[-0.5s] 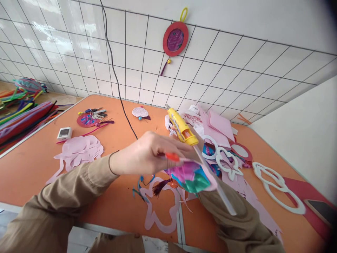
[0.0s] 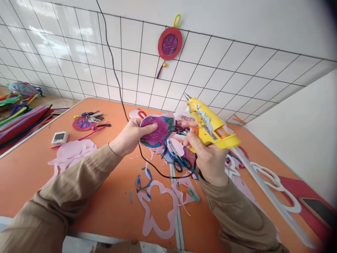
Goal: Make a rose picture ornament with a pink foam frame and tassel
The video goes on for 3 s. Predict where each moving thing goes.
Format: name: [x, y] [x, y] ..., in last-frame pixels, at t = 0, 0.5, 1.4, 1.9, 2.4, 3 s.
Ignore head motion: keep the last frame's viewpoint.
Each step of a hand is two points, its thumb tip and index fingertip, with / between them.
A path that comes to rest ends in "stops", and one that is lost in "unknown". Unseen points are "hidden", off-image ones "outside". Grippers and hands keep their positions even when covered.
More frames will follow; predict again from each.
yellow hot glue gun: [207, 124] [200, 134] [181, 136] [190, 135] [186, 138] [181, 141]
rose picture ornament with pink backing, red loop and tassel: [156, 131] [159, 135] [156, 136] [151, 124] stops
left hand: [164, 124]/[158, 130] [168, 128]/[161, 134] [169, 133]/[165, 135] [153, 122]/[147, 128] [155, 119]/[153, 127] [156, 119]/[152, 126]
right hand: [187, 130]/[187, 127] [174, 138]/[175, 134] [169, 140]/[167, 142] [170, 141]/[170, 140] unknown

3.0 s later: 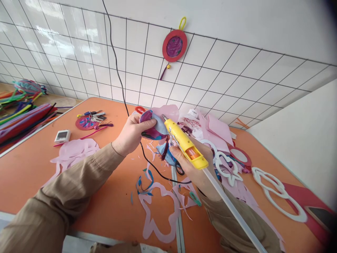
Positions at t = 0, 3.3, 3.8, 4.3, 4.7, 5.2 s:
yellow hot glue gun: [184, 143] hidden hidden [192, 143] [189, 142] [180, 146]
rose picture ornament with pink backing, red loop and tassel: [156, 123] [153, 121] [155, 124] [152, 120] [149, 116] [148, 116]
left hand: [160, 120]/[155, 128] [154, 118]/[148, 124] [157, 121]/[152, 128] [153, 117]/[147, 125] [148, 111]/[142, 116] [146, 110]/[150, 109]

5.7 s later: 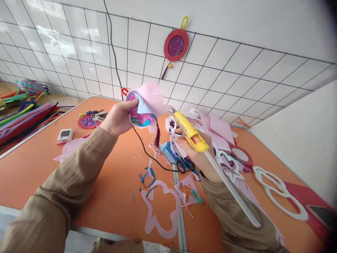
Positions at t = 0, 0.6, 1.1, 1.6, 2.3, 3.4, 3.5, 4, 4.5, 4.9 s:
yellow hot glue gun: [189, 131] [149, 141] [145, 142] [147, 148] stops
rose picture ornament with pink backing, red loop and tassel: [145, 106] [124, 93] [134, 106] [153, 122] [162, 130] [162, 134] stops
left hand: [140, 101]/[143, 98] [113, 90]/[116, 81] [133, 100]/[122, 102] [158, 112]/[152, 119] [168, 118]/[163, 129] [169, 122]/[164, 132] stops
right hand: [175, 137]/[175, 133] [154, 145]/[152, 140] [150, 145]/[146, 138] [171, 135]/[178, 101] [169, 129]/[192, 99] [177, 125]/[176, 111] [173, 128]/[175, 112] [168, 134]/[170, 115] [167, 143]/[166, 113] [167, 142]/[170, 109]

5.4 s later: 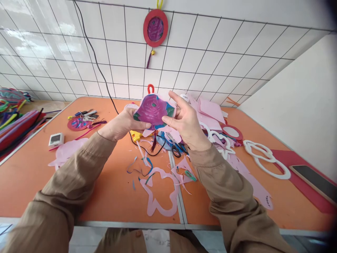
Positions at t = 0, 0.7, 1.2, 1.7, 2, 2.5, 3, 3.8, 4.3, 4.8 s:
rose picture ornament with pink backing, red loop and tassel: [154, 112] [153, 114] [130, 90] [137, 97] [138, 101] [145, 113] [149, 114] hidden hidden hidden
pink flower-shaped foam frame: [161, 191] [161, 191] [161, 191] [162, 189] [163, 172] [174, 142] [175, 142] [158, 129] [159, 123] [157, 125]
left hand: [155, 129]/[152, 122] [155, 115]/[149, 121] [130, 94]/[117, 104] [134, 99]/[121, 110] [140, 101]/[132, 109] [146, 111]/[144, 115] [151, 115]/[146, 119] unknown
right hand: [160, 117]/[166, 93] [158, 116]/[162, 96] [160, 157]/[163, 158] [162, 169]/[164, 170] [162, 155]/[157, 150] [182, 130]/[184, 135] [199, 129]/[189, 131] [178, 122]/[172, 127] [183, 120]/[174, 125] [181, 123]/[171, 130]

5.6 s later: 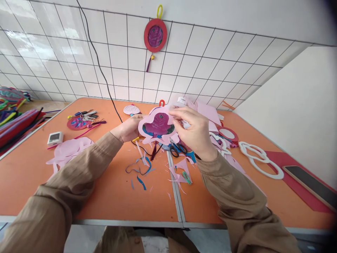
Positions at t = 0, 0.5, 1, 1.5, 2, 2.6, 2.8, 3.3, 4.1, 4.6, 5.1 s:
rose picture ornament with pink backing, red loop and tassel: [159, 124] [160, 125] [161, 126] [163, 127] [163, 127] [164, 128] [164, 129] [163, 128] [157, 123] [156, 123] [160, 120]
pink flower-shaped foam frame: [158, 125] [159, 128] [161, 128] [162, 129] [163, 129] [164, 130] [163, 131] [162, 130] [159, 125] [158, 125] [160, 122]
left hand: [153, 120]/[150, 124] [156, 123]/[152, 126] [157, 128]/[152, 129] [157, 126]/[153, 129] [157, 127]/[155, 130] [156, 127]/[154, 128] [152, 113]/[158, 127] [164, 121]/[161, 128] [157, 115]/[156, 121] [157, 113]/[154, 121] [156, 113]/[152, 121]
right hand: [176, 118]/[164, 115] [174, 120]/[166, 115] [172, 118]/[168, 117] [173, 118]/[173, 121] [172, 119]/[173, 121] [172, 118]/[174, 119] [171, 118]/[174, 120] [170, 118]/[172, 120] [167, 119]/[168, 118] [168, 120]/[170, 125] [169, 116]/[176, 123]

